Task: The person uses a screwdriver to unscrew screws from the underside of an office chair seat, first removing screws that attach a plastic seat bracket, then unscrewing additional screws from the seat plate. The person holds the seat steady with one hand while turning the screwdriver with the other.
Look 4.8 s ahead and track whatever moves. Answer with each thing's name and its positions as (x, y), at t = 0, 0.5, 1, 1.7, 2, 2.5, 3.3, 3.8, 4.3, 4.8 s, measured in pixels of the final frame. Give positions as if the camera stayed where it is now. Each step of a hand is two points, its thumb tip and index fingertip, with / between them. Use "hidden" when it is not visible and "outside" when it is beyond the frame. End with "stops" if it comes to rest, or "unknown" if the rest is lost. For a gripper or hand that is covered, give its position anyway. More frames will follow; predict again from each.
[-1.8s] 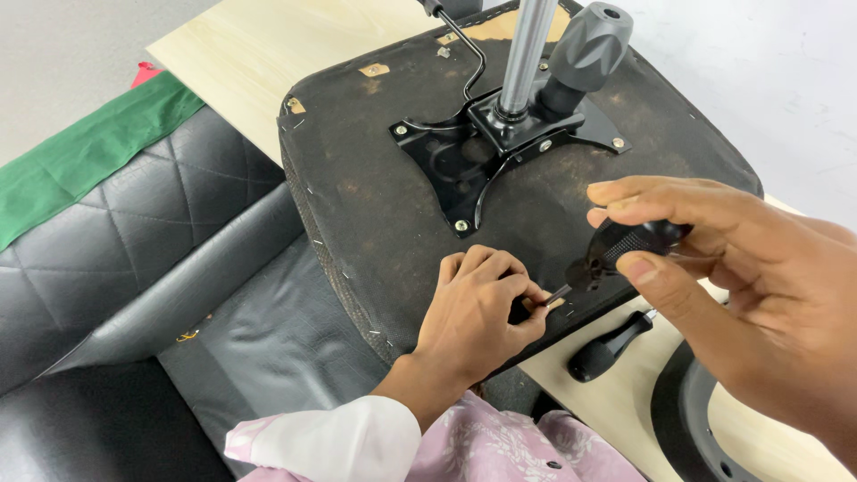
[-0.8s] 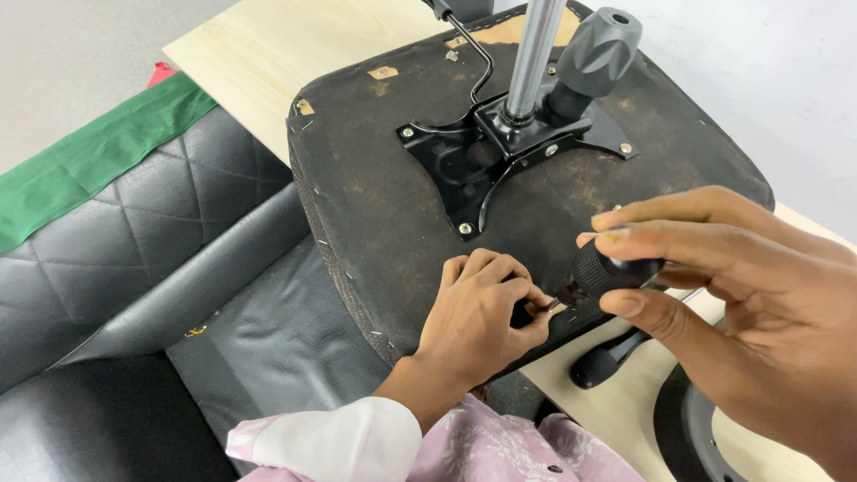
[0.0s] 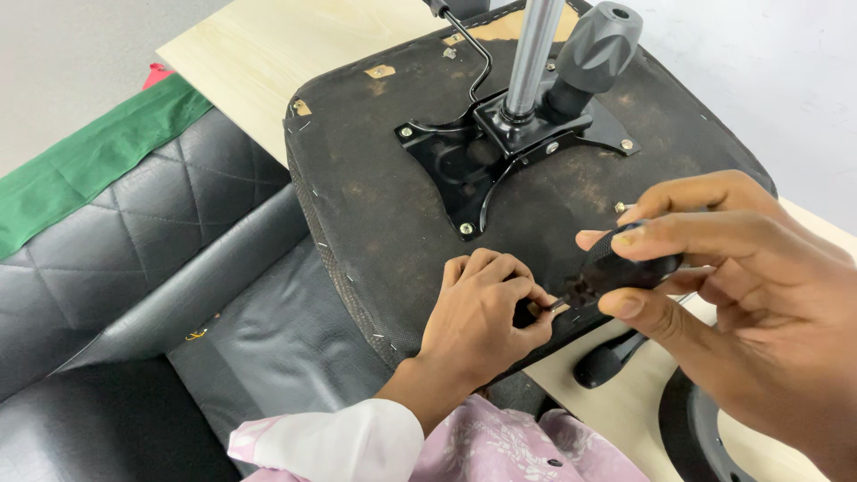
screwdriver with black textured handle: (612, 266) (613, 264) (614, 251) (612, 243) (609, 249) (616, 257) (637, 249) (624, 253) (632, 266) (627, 254)
right hand: (617, 289)/(624, 229) (620, 282)/(619, 231) (633, 271)/(637, 214) (642, 267)/(654, 205) (623, 271)/(640, 220) (635, 289)/(644, 223) (655, 257)/(666, 198) (639, 269)/(655, 208) (638, 285)/(653, 223) (629, 274)/(648, 213)

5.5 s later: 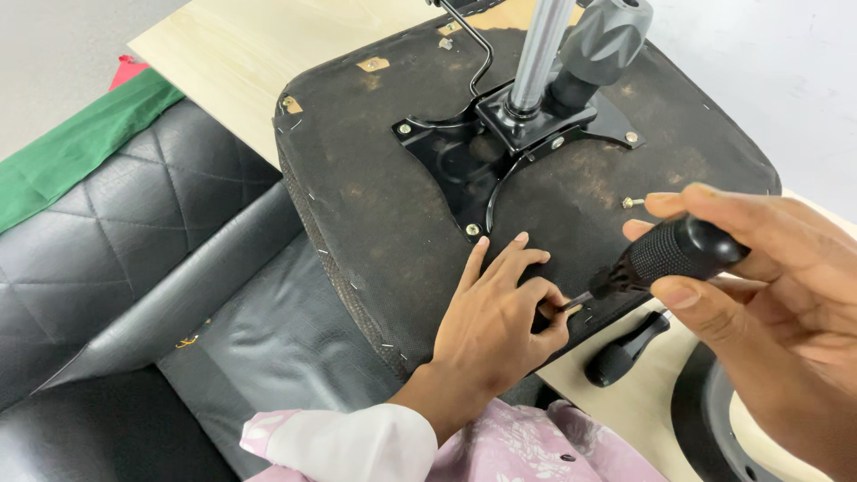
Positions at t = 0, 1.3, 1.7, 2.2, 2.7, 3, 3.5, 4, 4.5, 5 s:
right hand: (672, 286)/(688, 199) (648, 295)/(667, 230) (656, 289)/(681, 220) (648, 292)/(674, 225) (669, 293)/(681, 224) (672, 285)/(681, 217) (664, 266)/(683, 217) (671, 268)/(698, 222) (672, 289)/(695, 233) (676, 289)/(680, 228)

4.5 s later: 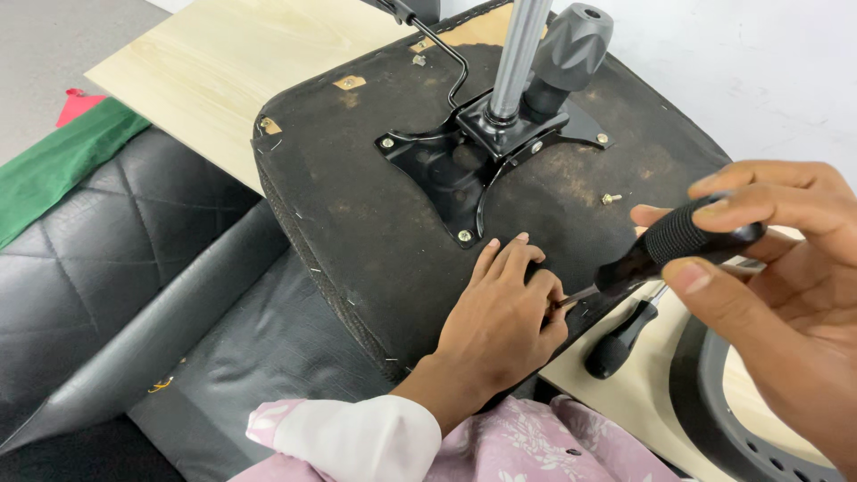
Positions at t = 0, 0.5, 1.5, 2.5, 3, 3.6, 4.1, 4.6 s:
left hand: (559, 310)/(551, 297) (560, 318)/(552, 308) (566, 320)/(557, 308) (567, 319)/(559, 307) (568, 320)/(560, 311) (569, 318)/(561, 308) (582, 317)/(568, 300) (578, 315)/(560, 298)
right hand: (685, 270)/(704, 215) (689, 269)/(689, 212) (688, 253)/(712, 192) (690, 283)/(689, 224) (701, 268)/(704, 208) (688, 266)/(702, 210) (713, 248)/(717, 185) (690, 253)/(682, 192)

